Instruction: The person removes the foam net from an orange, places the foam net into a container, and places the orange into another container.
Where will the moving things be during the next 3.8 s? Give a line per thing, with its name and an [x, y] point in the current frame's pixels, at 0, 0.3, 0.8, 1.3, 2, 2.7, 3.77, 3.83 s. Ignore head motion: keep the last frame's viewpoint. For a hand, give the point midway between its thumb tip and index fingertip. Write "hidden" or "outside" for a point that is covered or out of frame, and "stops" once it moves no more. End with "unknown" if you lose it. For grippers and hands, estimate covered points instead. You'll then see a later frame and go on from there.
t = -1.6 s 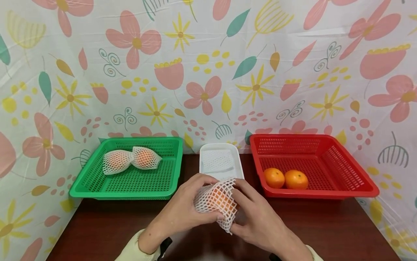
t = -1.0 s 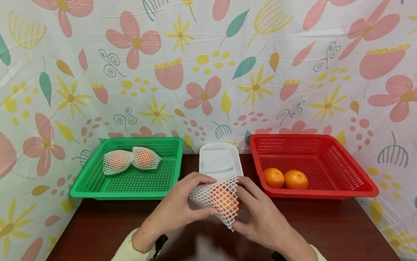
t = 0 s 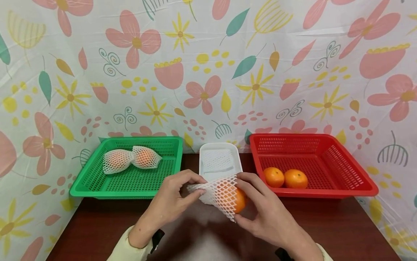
orange: [231, 199] [235, 196] [243, 189] [251, 184] [263, 177] [280, 174] [309, 160] [311, 161]
white foam net: [218, 196] [215, 192] [212, 186] [212, 176] [212, 172] [221, 175] [225, 177] [225, 177]
left hand: [212, 189] [211, 187] [207, 182] [203, 178] [202, 176] [217, 177] [222, 180] [222, 181]
right hand: [240, 201] [242, 197] [248, 192] [256, 188] [268, 180] [286, 176] [315, 161] [316, 161]

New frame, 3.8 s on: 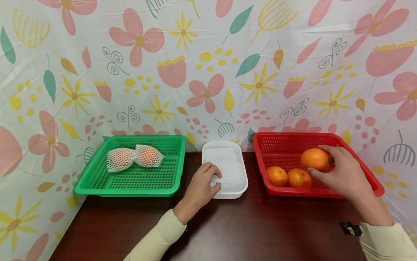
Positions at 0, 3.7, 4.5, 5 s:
orange: [315, 160] hidden [322, 180] [322, 180]
left hand: [225, 180] [221, 179] [214, 174] [208, 173]

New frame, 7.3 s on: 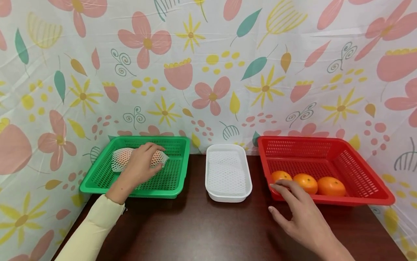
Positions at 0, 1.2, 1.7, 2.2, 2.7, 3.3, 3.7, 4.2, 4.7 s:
left hand: [170, 157] [168, 154] [167, 156] [164, 157] [160, 159] [164, 160] [166, 156] [166, 153] [166, 152]
right hand: [276, 199] [271, 204] [270, 206] stops

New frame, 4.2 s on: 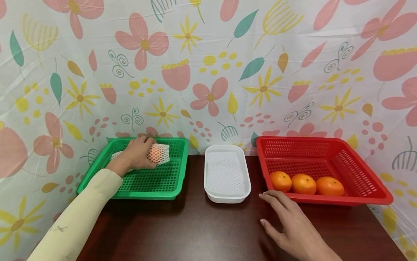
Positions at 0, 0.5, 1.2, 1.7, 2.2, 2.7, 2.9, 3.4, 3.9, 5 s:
orange: [153, 154] [155, 153] [168, 157] [179, 168] [194, 182] [210, 196] [213, 199] [218, 204] [223, 207] [229, 212]
white foam net: [158, 154] [159, 153] [171, 157] [181, 168] [195, 182] [211, 197] [213, 200] [219, 204] [224, 208] [227, 212]
left hand: [164, 154] [164, 153] [175, 157] [189, 168] [204, 182] [217, 195] [220, 198] [227, 204] [232, 208] [239, 210]
right hand: [266, 209] [267, 209] [267, 209] [266, 208] [262, 207] [255, 207] [252, 207] [248, 207] [246, 208] [238, 218]

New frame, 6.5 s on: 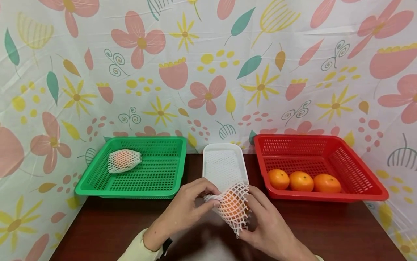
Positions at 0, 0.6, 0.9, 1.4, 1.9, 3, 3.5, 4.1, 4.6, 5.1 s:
orange: [234, 207] [238, 206] [244, 200] [257, 192] [269, 178] [277, 151] [275, 145] [271, 150] [270, 153] [271, 158]
white foam net: [229, 205] [227, 201] [224, 194] [221, 186] [219, 173] [221, 152] [221, 150] [222, 155] stops
left hand: [227, 200] [221, 195] [218, 189] [215, 180] [213, 165] [217, 141] [219, 140] [221, 144] stops
right hand: [241, 213] [247, 208] [251, 201] [263, 191] [274, 181] [284, 152] [280, 146] [276, 150] [274, 155] [275, 157]

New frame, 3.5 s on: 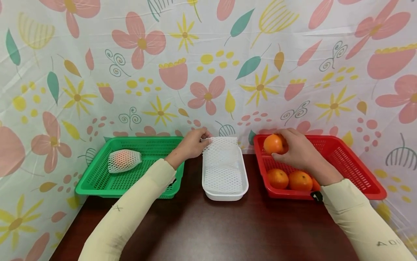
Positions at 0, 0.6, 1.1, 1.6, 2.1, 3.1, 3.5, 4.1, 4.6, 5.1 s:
orange: [274, 145] [270, 149] [269, 153] [270, 157] stops
left hand: [219, 140] [221, 144] [221, 146] [221, 145] [220, 144] [214, 143] [209, 140] [200, 140] [194, 139] [182, 142]
right hand: [279, 145] [275, 150] [273, 155] [274, 157] [273, 159] [273, 158] [274, 156] [273, 148] [273, 142] [273, 149]

